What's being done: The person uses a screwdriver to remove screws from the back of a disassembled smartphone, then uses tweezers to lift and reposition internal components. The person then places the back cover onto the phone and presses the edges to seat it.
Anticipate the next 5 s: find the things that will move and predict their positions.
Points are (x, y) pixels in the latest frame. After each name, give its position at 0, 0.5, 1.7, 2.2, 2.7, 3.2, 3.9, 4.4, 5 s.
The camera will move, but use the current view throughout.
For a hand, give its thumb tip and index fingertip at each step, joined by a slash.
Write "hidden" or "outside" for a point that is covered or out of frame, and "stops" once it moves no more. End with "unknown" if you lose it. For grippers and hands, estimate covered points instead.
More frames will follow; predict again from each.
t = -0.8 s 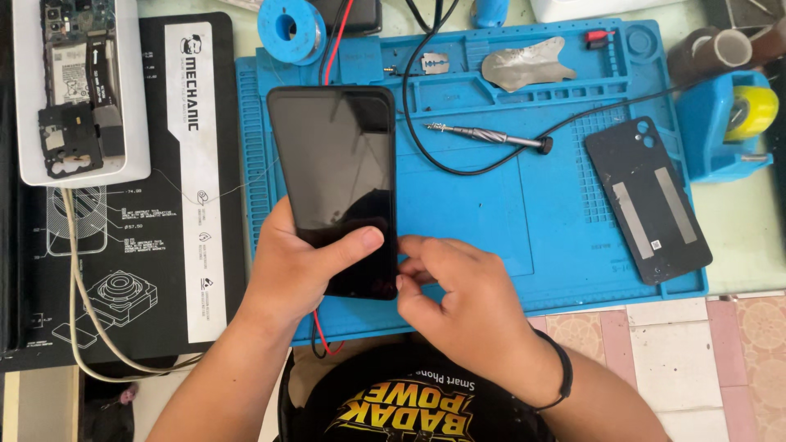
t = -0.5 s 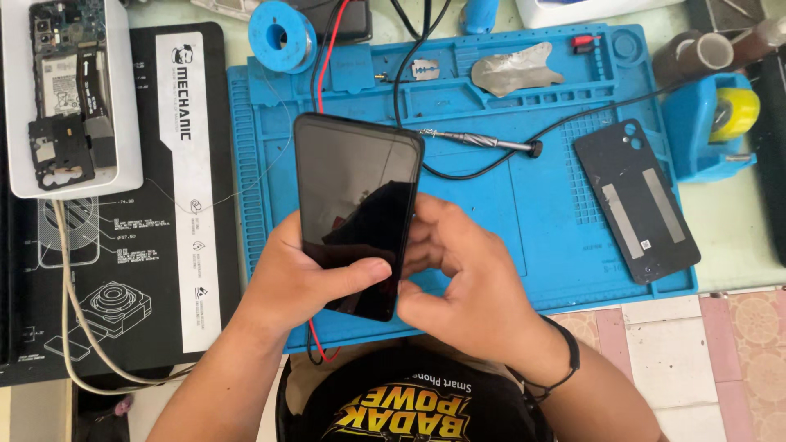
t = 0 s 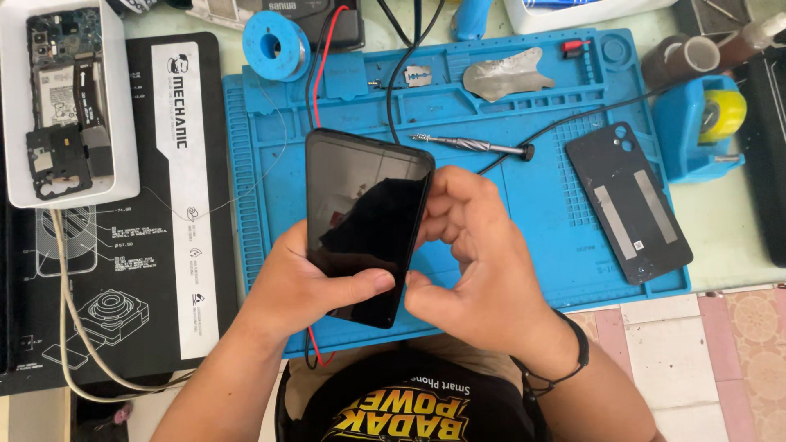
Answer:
black smartphone: (362, 226) (384, 235) (431, 268) (448, 267) (462, 285) (465, 280) (338, 213) (349, 215) (336, 216)
left hand: (383, 284)/(374, 234) (391, 295)/(386, 248) (472, 303)/(404, 201) (492, 309)/(435, 209) (501, 338)/(445, 230) (511, 338)/(448, 199) (377, 223)/(346, 204) (417, 262)/(329, 169) (364, 236)/(306, 163)
right hand: (408, 275)/(431, 186) (434, 246)/(438, 162) (500, 308)/(486, 254) (505, 326)/(475, 255) (508, 346)/(500, 279) (511, 308)/(482, 251) (448, 289)/(445, 257) (443, 315)/(437, 273) (400, 308)/(398, 264)

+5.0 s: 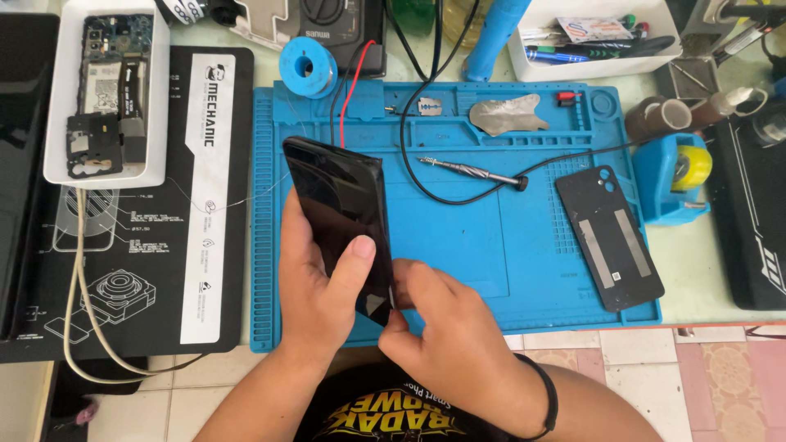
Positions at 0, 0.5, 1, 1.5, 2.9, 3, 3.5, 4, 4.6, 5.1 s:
black smartphone: (344, 225) (364, 232) (380, 239) (395, 234) (431, 278) (434, 282) (435, 288) (435, 289) (398, 279) (369, 280)
left hand: (368, 245)/(321, 174) (380, 241)/(346, 174) (396, 253)/(359, 176) (413, 264)/(378, 187) (423, 296)/(401, 246) (422, 298)/(401, 255) (416, 297)/(399, 270) (415, 300)/(402, 273) (377, 298)/(348, 263) (386, 302)/(359, 272)
right hand: (394, 318)/(396, 275) (397, 298)/(404, 266) (418, 282)/(445, 204) (467, 247)/(471, 215) (497, 290)/(481, 266) (500, 293)/(483, 273) (496, 315)/(491, 296) (488, 317)/(466, 290) (468, 309)/(443, 286) (428, 297)/(402, 276)

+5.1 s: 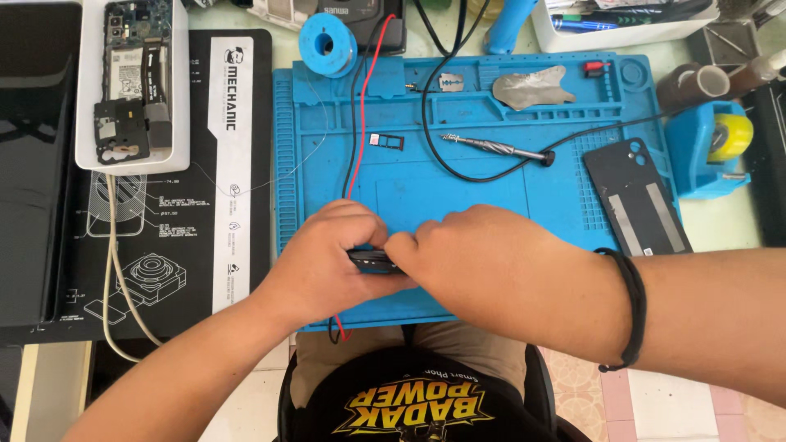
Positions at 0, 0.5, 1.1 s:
black smartphone: (391, 262) (434, 228) (518, 276)
left hand: (408, 283)/(381, 254) (419, 258)/(382, 260) (533, 348)/(498, 322)
right hand: (451, 278)/(424, 257) (573, 228)/(594, 187) (546, 281)/(534, 226)

